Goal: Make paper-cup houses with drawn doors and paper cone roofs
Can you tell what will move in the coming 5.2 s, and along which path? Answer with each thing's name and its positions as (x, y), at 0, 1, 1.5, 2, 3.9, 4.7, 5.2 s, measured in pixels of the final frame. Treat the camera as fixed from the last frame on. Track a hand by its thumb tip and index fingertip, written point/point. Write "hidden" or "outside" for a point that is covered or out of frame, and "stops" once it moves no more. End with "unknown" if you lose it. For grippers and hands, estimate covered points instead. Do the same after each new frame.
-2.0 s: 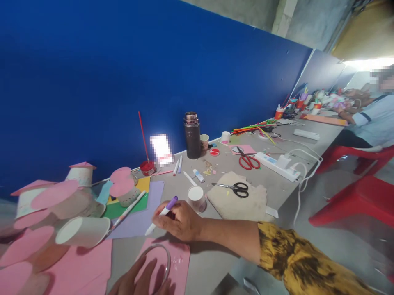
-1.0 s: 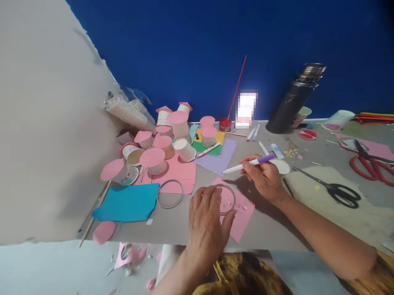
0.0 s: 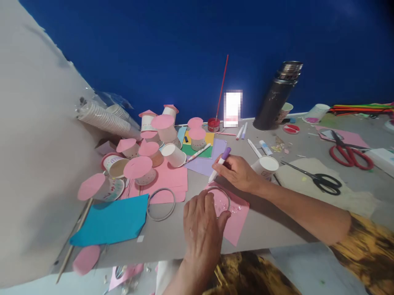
white marker with purple cap: (219, 166) (257, 201) (258, 227) (241, 243) (185, 214) (217, 172) (273, 206)
small pink paper sheet: (226, 212) (226, 211) (226, 212) (226, 207) (210, 202) (214, 201) (228, 214)
left hand: (223, 211)/(216, 198) (225, 210)/(216, 205) (211, 212)/(212, 204) (205, 206)/(209, 205) (243, 221)/(236, 195) (229, 212)/(226, 200) (222, 218)/(213, 189)
right hand: (213, 165)/(219, 172) (248, 198)/(246, 203) (247, 221)/(244, 223) (228, 238)/(226, 242) (187, 214)/(199, 212) (213, 166)/(223, 173) (265, 207)/(257, 200)

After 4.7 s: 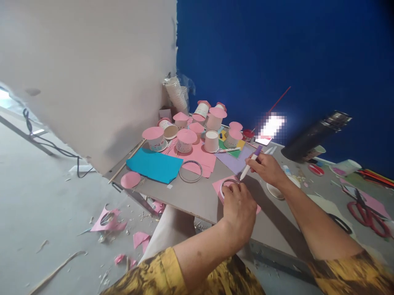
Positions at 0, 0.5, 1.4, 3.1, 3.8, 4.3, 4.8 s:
white marker with purple cap: (250, 163) (303, 203) (271, 190) (291, 201) stops
thin tape roll ring: (230, 189) (240, 193) (220, 171) (219, 166) stops
small pink paper sheet: (229, 189) (238, 204) (234, 199) (233, 170) (232, 166) (237, 169) (240, 175)
black-handled scissors: (339, 223) (339, 223) (339, 223) (334, 218) (250, 212) (253, 205) (261, 204)
left hand: (243, 201)/(241, 193) (235, 203)/(236, 177) (219, 177)/(202, 157) (246, 172)/(241, 186) (239, 166)/(234, 169) (249, 172)/(240, 178) (255, 179)/(247, 186)
right hand: (247, 159)/(251, 169) (282, 205)/(276, 197) (258, 207)/(253, 196) (345, 221)/(341, 223) (249, 221)/(241, 219) (251, 210)/(244, 220) (266, 208)/(248, 217)

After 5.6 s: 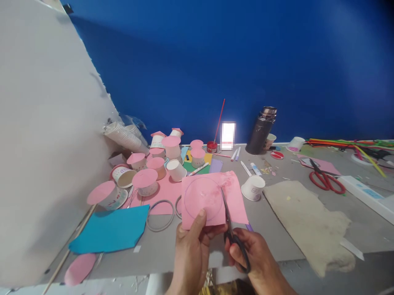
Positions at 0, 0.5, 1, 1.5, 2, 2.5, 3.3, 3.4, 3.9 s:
small pink paper sheet: (210, 200) (208, 201) (211, 205) (210, 207) (210, 210) (208, 214) stops
black-handled scissors: (230, 229) (230, 230) (233, 231) (235, 234) (237, 239) (243, 239) (241, 236) stops
left hand: (210, 210)/(209, 216) (209, 212)/(204, 219) (210, 213)/(208, 216) (209, 218)/(203, 217) (207, 218)/(204, 237) (208, 221)/(209, 230) (208, 222)/(208, 226) (208, 223)/(207, 226) (206, 222)/(210, 232)
right hand: (229, 248)/(228, 254) (230, 250)/(227, 260) (231, 249)/(228, 258) (235, 250)/(230, 259) (245, 252)/(231, 270) (249, 252)/(237, 267) (245, 251)/(236, 265) stops

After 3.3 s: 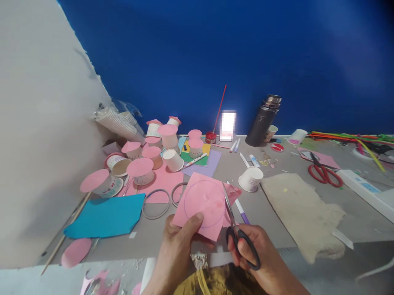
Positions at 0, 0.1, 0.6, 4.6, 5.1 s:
black-handled scissors: (235, 226) (235, 226) (234, 225) (235, 238) (236, 241)
right hand: (238, 241)/(228, 253) (238, 242)/(229, 253) (237, 241)/(228, 252) (240, 262)/(236, 270) (241, 264)/(239, 270)

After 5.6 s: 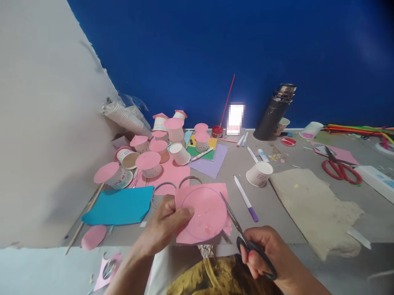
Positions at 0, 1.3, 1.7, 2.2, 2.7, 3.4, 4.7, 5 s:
small pink paper sheet: (203, 213) (200, 219) (199, 223) (201, 218) (202, 218) (204, 220) (207, 224) (207, 224)
black-handled scissors: (243, 235) (240, 241) (240, 242) (241, 239) (241, 239) (245, 241) (249, 245) (248, 245)
left hand: (194, 209)/(185, 226) (191, 211)/(171, 227) (194, 215)/(169, 227) (192, 210)/(177, 229) (192, 212)/(181, 229) (196, 211)/(187, 229) (200, 214)/(176, 229) (200, 215)/(179, 228)
right hand: (247, 260)/(247, 264) (243, 269)/(247, 272) (242, 273)/(246, 273) (247, 266)/(246, 270) (250, 264)/(246, 271) (250, 264)/(247, 270) (253, 273)/(251, 275) (257, 272)/(250, 275)

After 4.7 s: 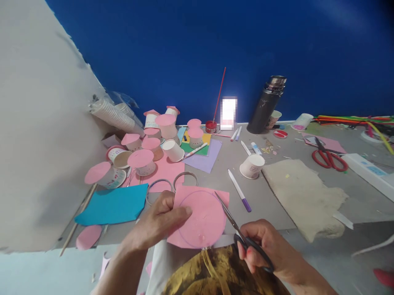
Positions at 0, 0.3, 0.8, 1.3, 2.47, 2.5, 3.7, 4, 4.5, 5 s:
small pink paper sheet: (200, 217) (199, 217) (197, 216) (196, 217) (206, 194) (207, 194) (201, 191) (200, 192) (200, 193) (200, 195)
black-handled scissors: (240, 234) (240, 234) (237, 233) (238, 234) (236, 218) (236, 217) (232, 221) stops
left hand: (192, 208)/(170, 223) (192, 208)/(172, 223) (189, 207)/(168, 221) (190, 207)/(162, 218) (160, 217)/(189, 183) (170, 222)/(190, 185) (209, 194)/(212, 196) (209, 195)/(213, 198) (208, 195)/(211, 196) (210, 197)/(216, 197)
right hand: (243, 259)/(244, 261) (246, 257)/(242, 261) (236, 257)/(241, 259) (236, 263)/(244, 262) (245, 236)/(237, 247) (245, 234)/(236, 246) (233, 238)/(229, 248) stops

